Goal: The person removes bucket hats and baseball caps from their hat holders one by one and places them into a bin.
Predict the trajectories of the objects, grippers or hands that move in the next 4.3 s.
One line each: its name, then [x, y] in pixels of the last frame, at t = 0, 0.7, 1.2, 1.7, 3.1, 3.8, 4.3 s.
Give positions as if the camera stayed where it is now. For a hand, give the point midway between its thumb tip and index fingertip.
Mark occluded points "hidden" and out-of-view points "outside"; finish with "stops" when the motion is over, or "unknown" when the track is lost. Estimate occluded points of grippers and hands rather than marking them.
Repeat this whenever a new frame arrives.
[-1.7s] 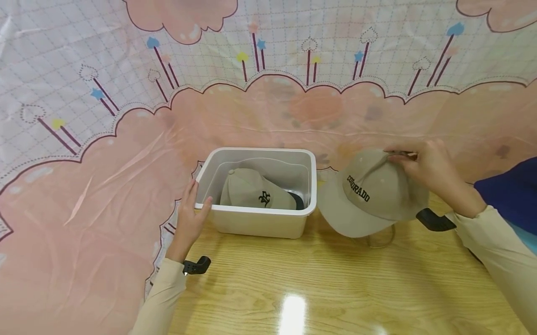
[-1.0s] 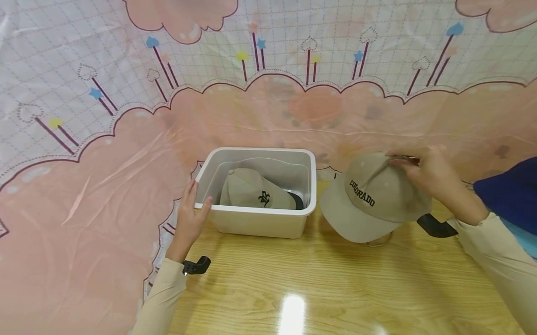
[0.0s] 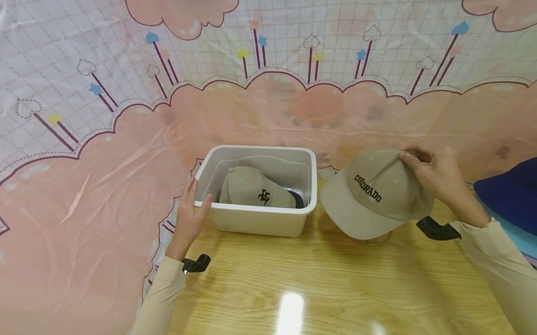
beige COLORADO baseball cap: [378, 193] [374, 198] [372, 198] [373, 197] [365, 189] [367, 194] [370, 190]
right hand: [391, 153] [383, 163] [380, 173] [383, 162] [366, 156] [366, 171] [381, 157]

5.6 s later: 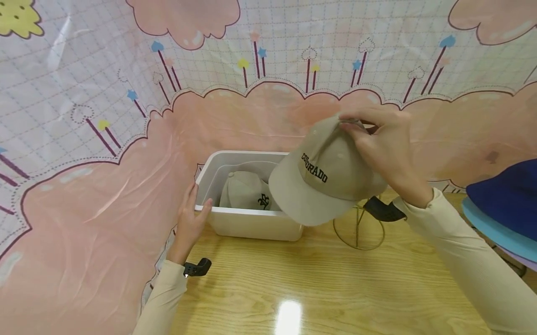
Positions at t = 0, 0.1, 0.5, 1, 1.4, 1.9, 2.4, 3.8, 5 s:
beige COLORADO baseball cap: [327, 171] [321, 169] [290, 168] [266, 166] [258, 174] [251, 181] [246, 186] stops
right hand: [334, 118] [328, 116] [299, 117] [277, 121] [267, 137] [265, 167] [263, 181] [283, 181] [346, 178]

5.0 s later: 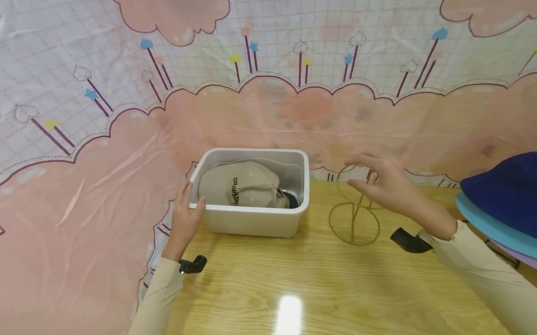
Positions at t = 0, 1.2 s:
right hand: [339, 173] [419, 169]

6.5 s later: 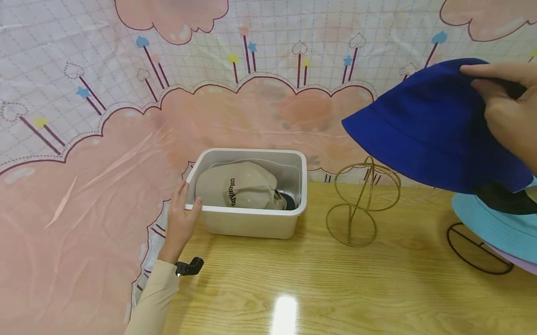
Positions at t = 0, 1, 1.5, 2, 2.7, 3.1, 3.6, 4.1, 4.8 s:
dark blue bucket hat: [441, 128] [344, 130] [303, 136] [268, 149] [242, 166] [239, 175] [233, 174] [244, 186] [250, 186]
right hand: [468, 63] [359, 74] [313, 87] [279, 108] [244, 136] [237, 148] [239, 145] [247, 178] [259, 169]

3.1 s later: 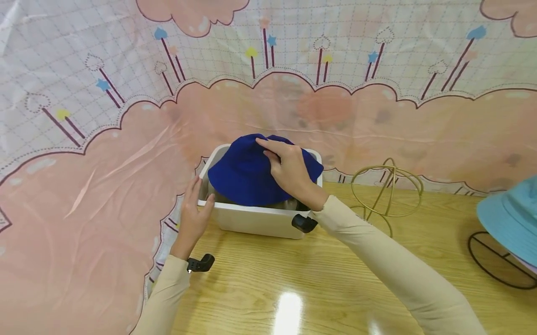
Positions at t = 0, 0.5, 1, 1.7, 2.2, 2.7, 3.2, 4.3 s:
dark blue bucket hat: [257, 171] [251, 171] [260, 182] [265, 183] stops
right hand: [255, 144] [257, 142] [263, 175] [276, 166] [294, 163] [324, 162] [350, 160] [424, 168]

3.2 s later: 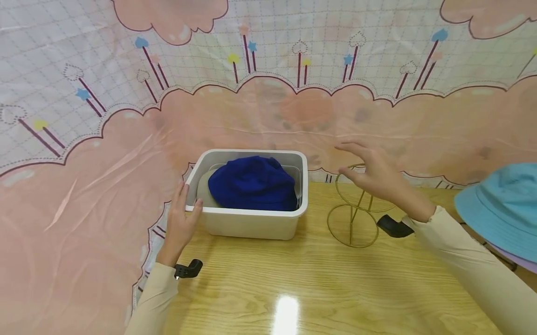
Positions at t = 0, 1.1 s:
right hand: [331, 158] [399, 163]

